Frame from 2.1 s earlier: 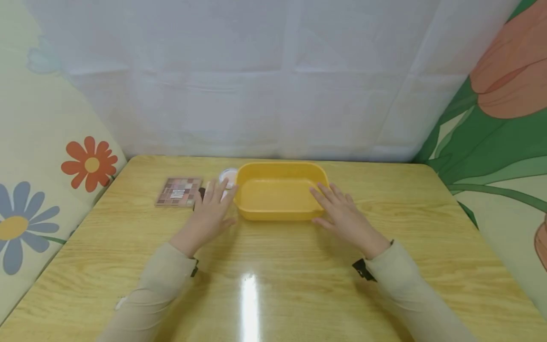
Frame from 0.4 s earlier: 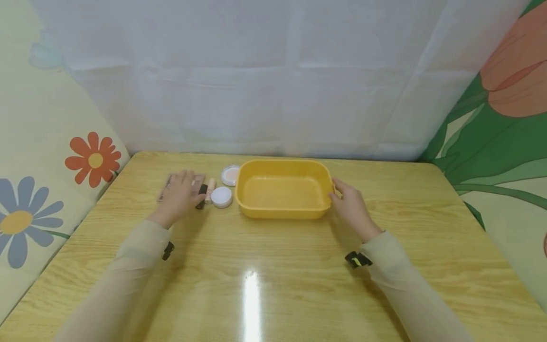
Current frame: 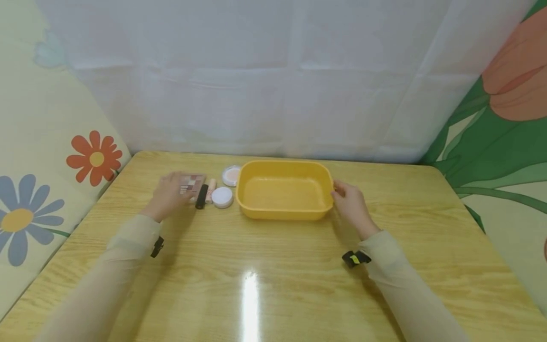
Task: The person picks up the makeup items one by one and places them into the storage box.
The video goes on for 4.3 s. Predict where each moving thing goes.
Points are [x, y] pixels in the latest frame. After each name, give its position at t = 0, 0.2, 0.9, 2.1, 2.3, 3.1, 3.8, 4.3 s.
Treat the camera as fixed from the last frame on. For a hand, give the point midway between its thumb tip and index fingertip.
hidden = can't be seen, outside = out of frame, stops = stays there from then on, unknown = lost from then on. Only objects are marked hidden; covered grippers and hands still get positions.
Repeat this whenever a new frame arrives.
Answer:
left hand: [188, 184] [184, 183] [180, 195] [181, 199] [177, 198] [166, 192] [156, 186] [156, 185]

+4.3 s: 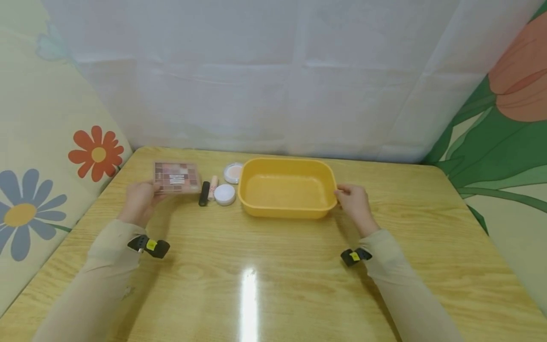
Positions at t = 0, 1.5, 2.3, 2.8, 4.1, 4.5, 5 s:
rectangular eyeshadow palette: [177, 178] [198, 180] [210, 181] [214, 180] [232, 178] [238, 178] [243, 178]
left hand: [158, 181] [179, 184] [190, 184] [196, 184] [214, 181] [220, 180] [225, 179]

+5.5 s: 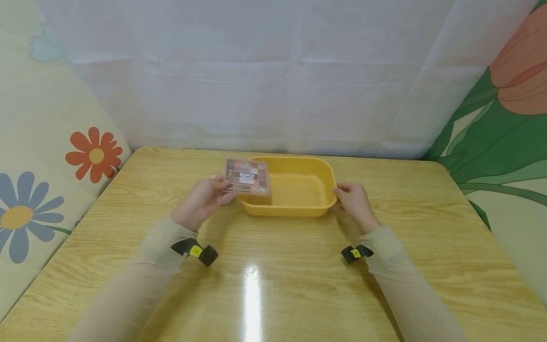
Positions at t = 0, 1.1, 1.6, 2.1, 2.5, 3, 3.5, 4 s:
rectangular eyeshadow palette: [247, 177] [256, 176] [260, 176] [265, 177] [270, 176] [274, 177] [279, 177] [286, 179]
left hand: [231, 178] [240, 175] [246, 174] [251, 176] [258, 175] [260, 176] [269, 174] [277, 176]

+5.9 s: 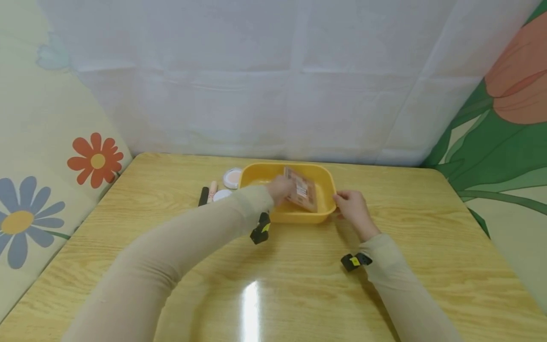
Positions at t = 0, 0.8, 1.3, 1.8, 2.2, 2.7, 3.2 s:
left hand: [299, 183] [297, 184] [298, 188] [298, 192] [297, 195] [285, 187] [278, 184]

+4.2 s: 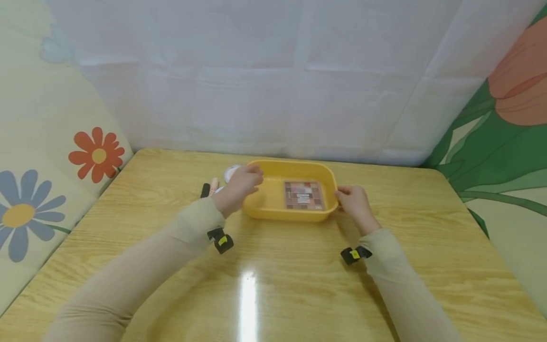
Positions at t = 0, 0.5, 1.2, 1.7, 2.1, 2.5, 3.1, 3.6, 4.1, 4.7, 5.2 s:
round pink blush compact: [233, 174] [233, 174] [233, 174] [233, 174] [233, 174] [236, 174] [237, 173] [238, 173] [238, 171] [237, 166] [233, 162]
left hand: [262, 173] [250, 165] [235, 162] [232, 162] [233, 165] [235, 171] [236, 174] [239, 181] [235, 177] [236, 170] [231, 165]

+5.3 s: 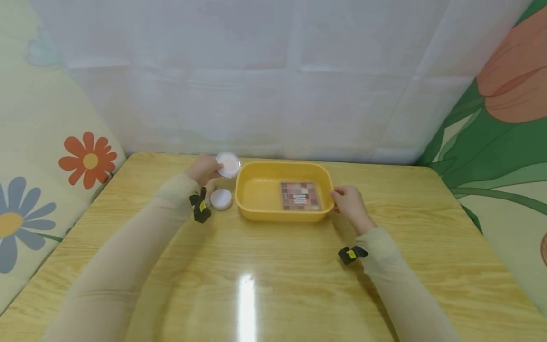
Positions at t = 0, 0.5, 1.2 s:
round pink blush compact: [227, 164] [226, 162] [238, 166]

